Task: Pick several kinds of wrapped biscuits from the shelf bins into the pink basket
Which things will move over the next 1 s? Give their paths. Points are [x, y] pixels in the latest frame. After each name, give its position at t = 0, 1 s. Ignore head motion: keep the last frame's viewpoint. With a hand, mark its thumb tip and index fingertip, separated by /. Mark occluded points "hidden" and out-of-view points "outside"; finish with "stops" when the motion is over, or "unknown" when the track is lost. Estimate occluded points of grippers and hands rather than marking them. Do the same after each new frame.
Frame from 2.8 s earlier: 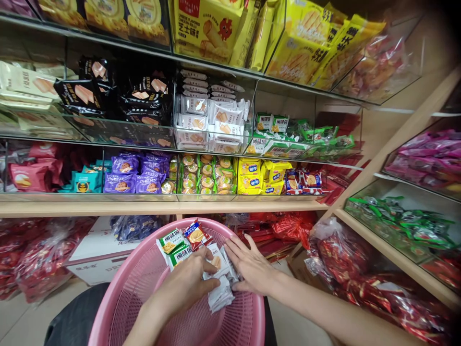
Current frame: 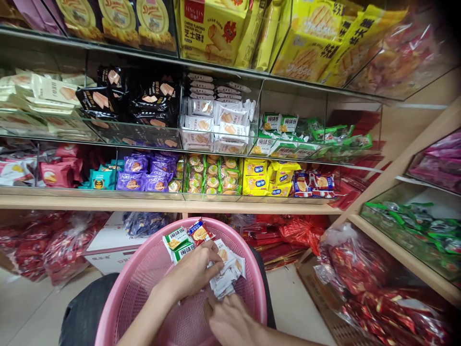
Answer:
right hand: [215, 317]/[212, 321] [216, 299]/[207, 296]

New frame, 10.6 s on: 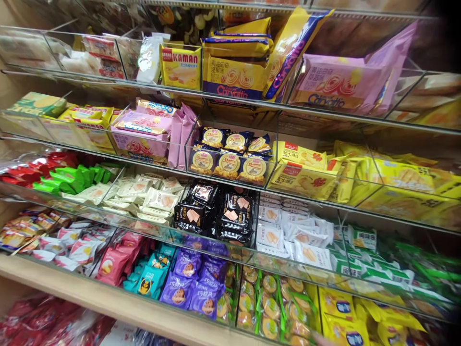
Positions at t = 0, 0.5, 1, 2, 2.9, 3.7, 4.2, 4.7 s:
bunch of black biscuit packets: [232, 216] [232, 216] [232, 216] [232, 216] [236, 220] [202, 294] [221, 282] [223, 279]

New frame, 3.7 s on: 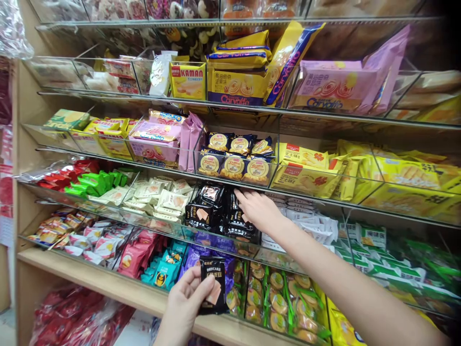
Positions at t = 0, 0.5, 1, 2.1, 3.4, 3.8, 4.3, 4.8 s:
bunch of black biscuit packets: [212, 285] [230, 275] [231, 272] [249, 323] outside outside outside outside
left hand: [217, 276]/[211, 274] [231, 267]/[225, 266] [234, 264]/[227, 264] [242, 316]/[235, 298] outside outside outside outside
right hand: [244, 207]/[236, 191] [246, 210]/[241, 203] [247, 210]/[237, 197] [268, 323]/[265, 324] outside/[261, 344] outside outside outside

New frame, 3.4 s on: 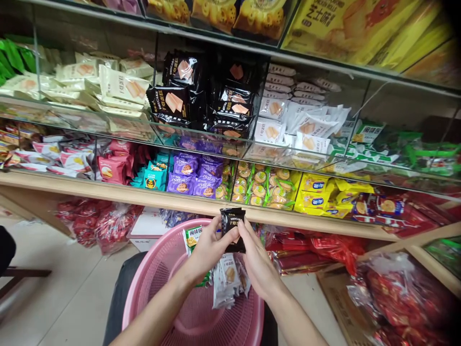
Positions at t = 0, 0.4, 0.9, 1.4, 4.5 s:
bunch of black biscuit packets: [233, 229] [216, 237] [184, 319] [172, 280] hidden
left hand: [241, 230]/[237, 216] [221, 237]/[219, 220] [193, 309]/[193, 293] [182, 276]/[177, 274] [171, 104]/[175, 45]
right hand: [243, 225]/[240, 213] [256, 227]/[251, 215] [272, 240]/[264, 230] [274, 246]/[266, 236] unknown

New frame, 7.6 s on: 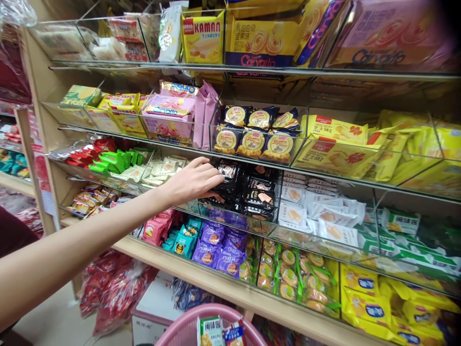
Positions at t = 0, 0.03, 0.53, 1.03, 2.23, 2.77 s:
bunch of black biscuit packets: [212, 192] [212, 193] [210, 192] [229, 309] outside outside
left hand: [219, 195]/[222, 183] [218, 195]/[221, 183] [213, 193]/[218, 183] [235, 291]/[232, 285] outside outside

